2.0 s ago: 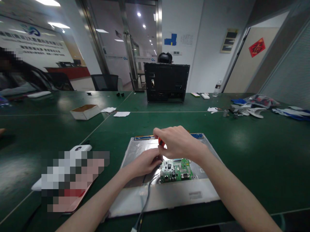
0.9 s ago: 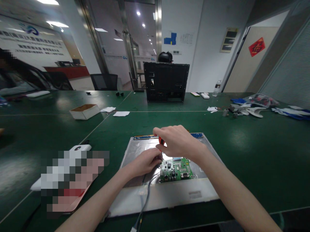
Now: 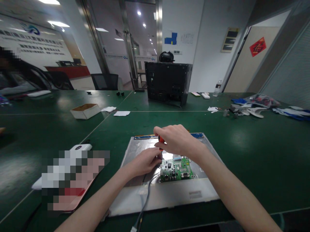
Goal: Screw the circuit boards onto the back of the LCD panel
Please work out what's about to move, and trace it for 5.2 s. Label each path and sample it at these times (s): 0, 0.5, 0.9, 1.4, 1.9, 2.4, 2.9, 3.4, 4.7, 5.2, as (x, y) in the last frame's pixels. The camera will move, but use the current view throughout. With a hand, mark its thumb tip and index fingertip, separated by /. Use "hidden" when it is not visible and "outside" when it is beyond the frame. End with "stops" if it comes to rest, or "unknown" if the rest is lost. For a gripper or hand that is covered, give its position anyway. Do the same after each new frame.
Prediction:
right hand: (157, 144)/(157, 137) (160, 143)/(157, 138) (162, 147)/(155, 138) (160, 143)/(158, 138) (160, 144)/(158, 139) (159, 145)/(158, 140) (161, 142)/(159, 139) (158, 145)/(160, 139) stops

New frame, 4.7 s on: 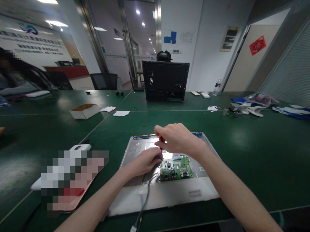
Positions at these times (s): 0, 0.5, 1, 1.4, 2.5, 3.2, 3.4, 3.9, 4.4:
orange-handled screwdriver: (162, 142) (162, 143) (162, 143) (162, 142) (162, 143) (161, 144) (161, 143) (162, 143) (168, 135)
right hand: (157, 143)/(158, 137) (157, 143)/(158, 137) (156, 143)/(159, 137) (156, 143)/(158, 137) (158, 142)/(157, 139) (160, 144)/(157, 138) (159, 142)/(158, 137) (159, 142)/(158, 138) (166, 133)/(166, 129)

